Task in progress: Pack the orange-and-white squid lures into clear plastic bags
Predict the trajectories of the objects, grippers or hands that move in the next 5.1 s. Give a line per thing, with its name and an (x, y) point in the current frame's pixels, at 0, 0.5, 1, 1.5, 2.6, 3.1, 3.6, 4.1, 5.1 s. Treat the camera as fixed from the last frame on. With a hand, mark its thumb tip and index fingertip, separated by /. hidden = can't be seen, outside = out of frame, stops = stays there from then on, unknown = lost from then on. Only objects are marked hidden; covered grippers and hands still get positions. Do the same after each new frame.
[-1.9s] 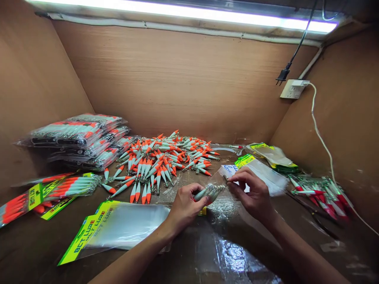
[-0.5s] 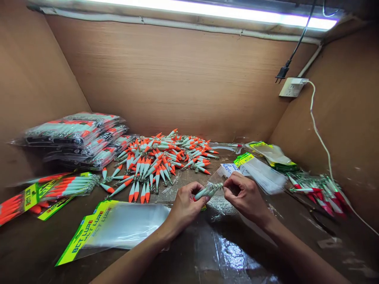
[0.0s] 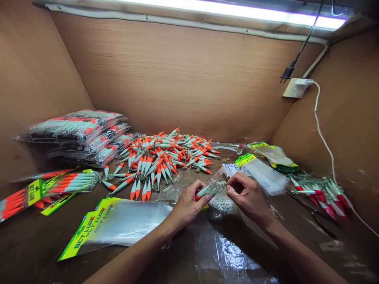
clear bag of squid lures with yellow header: (210, 192) (210, 192) (207, 192) (210, 193) (207, 204) (206, 201) (207, 204) (206, 199) (208, 206)
left hand: (212, 197)/(207, 196) (213, 195)/(209, 199) (210, 195)/(206, 197) (213, 198)/(213, 196) (215, 198)/(211, 197) (211, 192)/(208, 192) (213, 193)/(212, 189) (208, 187)/(210, 183) (203, 184)/(201, 188)
right hand: (230, 186)/(230, 190) (229, 187)/(230, 190) (230, 182)/(225, 181) (224, 188)/(219, 188) (222, 187)/(217, 185) (226, 180)/(225, 170) (212, 190)/(208, 189) (213, 187)/(213, 194) (210, 193)/(214, 202)

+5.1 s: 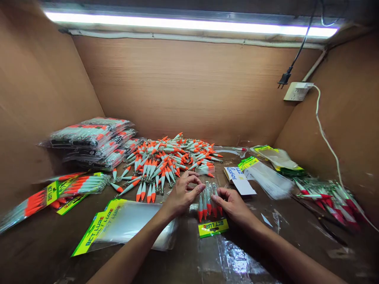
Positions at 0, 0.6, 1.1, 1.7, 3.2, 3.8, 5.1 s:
left hand: (205, 186)/(203, 190) (203, 183)/(202, 181) (213, 196)/(212, 193) (215, 197)/(214, 197) (213, 199)/(212, 200) (213, 201)/(209, 201) (214, 202)/(213, 205)
right hand: (212, 195)/(217, 204) (212, 195)/(214, 203) (214, 191)/(214, 198) (213, 192)/(213, 194) (228, 187)/(220, 185) (227, 189)/(218, 187) (225, 192)/(221, 192)

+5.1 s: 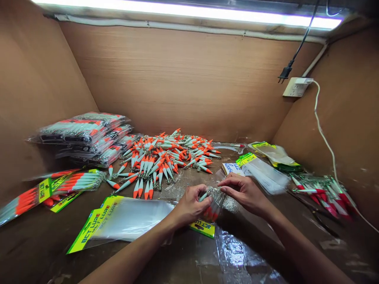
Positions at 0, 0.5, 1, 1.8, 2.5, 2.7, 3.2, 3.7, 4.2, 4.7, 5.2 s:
clear bag of squid lures with yellow header: (210, 208) (211, 207) (206, 213) (202, 217) (203, 196) (203, 197) (205, 199) (207, 201) (207, 199) (210, 205) (204, 220)
left hand: (211, 198)/(211, 201) (213, 198)/(210, 199) (215, 206)/(209, 184) (211, 205)/(210, 188) (213, 193)/(207, 186) (212, 192)/(207, 193) (215, 194)/(210, 198) (215, 198)/(212, 201) (214, 198)/(213, 199) (216, 199)/(215, 195) (209, 192)/(210, 195)
right hand: (222, 188)/(219, 188) (223, 187)/(220, 188) (221, 190)/(217, 189) (221, 188)/(214, 187) (209, 193)/(206, 195) (209, 192)/(209, 196) (221, 190)/(214, 175) (220, 191)/(211, 183) (222, 191)/(211, 186) (224, 177)/(226, 163) (213, 192)/(211, 193)

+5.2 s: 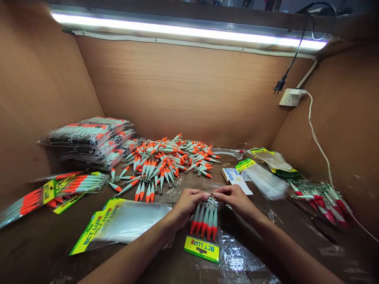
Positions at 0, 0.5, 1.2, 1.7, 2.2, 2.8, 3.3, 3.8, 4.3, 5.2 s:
clear bag of squid lures with yellow header: (205, 223) (207, 225) (207, 217) (208, 225) (210, 215) (212, 219) (209, 231) (208, 236) (206, 242) (209, 237)
left hand: (210, 195)/(210, 199) (209, 194)/(209, 198) (205, 185)/(208, 188) (202, 190)/(205, 199) (204, 186)/(208, 186) unknown
right hand: (214, 195)/(212, 197) (215, 193)/(222, 201) (217, 184)/(214, 177) (203, 189)/(200, 190) (228, 162)/(224, 167) (222, 185)/(216, 184) (214, 202)/(215, 203) (216, 207)/(210, 207) (230, 228)/(215, 228) (220, 208)/(220, 209)

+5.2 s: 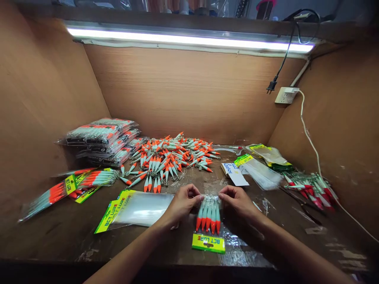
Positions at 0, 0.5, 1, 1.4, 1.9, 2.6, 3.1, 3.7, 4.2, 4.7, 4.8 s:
clear bag of squid lures with yellow header: (209, 220) (202, 204) (81, 164) (78, 171) stops
white card sleeve with blue lettering: (235, 174) (235, 174) (211, 185) (194, 192) (193, 178) (193, 181) (197, 187) (196, 179) (196, 185) (200, 188) (200, 188)
orange-and-white squid lure: hidden hidden hidden hidden (205, 162) (199, 187) (202, 197) (200, 188) (202, 191) (204, 195) (205, 195)
orange-and-white squid lure: hidden hidden hidden hidden hidden hidden hidden (213, 172) (209, 181) (204, 190) (205, 190)
left hand: (205, 196)/(200, 197) (203, 192)/(202, 185) (89, 162)/(58, 156) (196, 213)/(190, 177) (191, 196)/(190, 170) (191, 196)/(192, 171) (192, 201)/(198, 175) (191, 193)/(193, 170) (194, 200)/(198, 174) (194, 204)/(197, 176) (195, 204)/(197, 176)
right hand: (218, 195)/(218, 197) (216, 187)/(211, 189) unknown

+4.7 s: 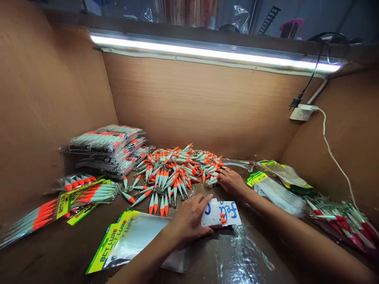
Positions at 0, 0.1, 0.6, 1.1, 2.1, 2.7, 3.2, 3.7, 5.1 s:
white card sleeve with blue lettering: (220, 214) (220, 213) (218, 211) (218, 214) (217, 218) (223, 219) (223, 225) (223, 225) (227, 216)
orange-and-white squid lure: (223, 222) (223, 221) (221, 217) (223, 222) (223, 224) (228, 232) (230, 237) (230, 237) (232, 228)
orange-and-white squid lure: (222, 215) (222, 215) (220, 212) (223, 217) (221, 219) (228, 226) (230, 231) (230, 231) (232, 222)
pair of orange-and-white squid lures: hidden hidden (230, 179) (234, 212) (220, 212) (228, 214) (230, 222) (230, 222) (231, 214)
orange-and-white squid lure: hidden hidden hidden hidden hidden (233, 175) (220, 190) (224, 186) (230, 206)
orange-and-white squid lure: hidden hidden hidden hidden hidden (231, 179) (216, 193) (210, 189) (214, 188)
left hand: (211, 233)/(213, 196) (211, 233)/(214, 197) (210, 230)/(211, 194) (211, 232)/(215, 194) (213, 239)/(214, 197) (216, 236)/(220, 201) (220, 203)/(219, 197) (212, 194)/(204, 208) (223, 232)/(228, 194)
right hand: (219, 181)/(218, 181) (218, 183)/(218, 182) (235, 184)/(234, 190) (241, 211)/(239, 213) (220, 169)/(216, 168) (238, 182)/(234, 185) (227, 199)/(219, 196) (229, 197)/(221, 197) (241, 209)/(240, 209)

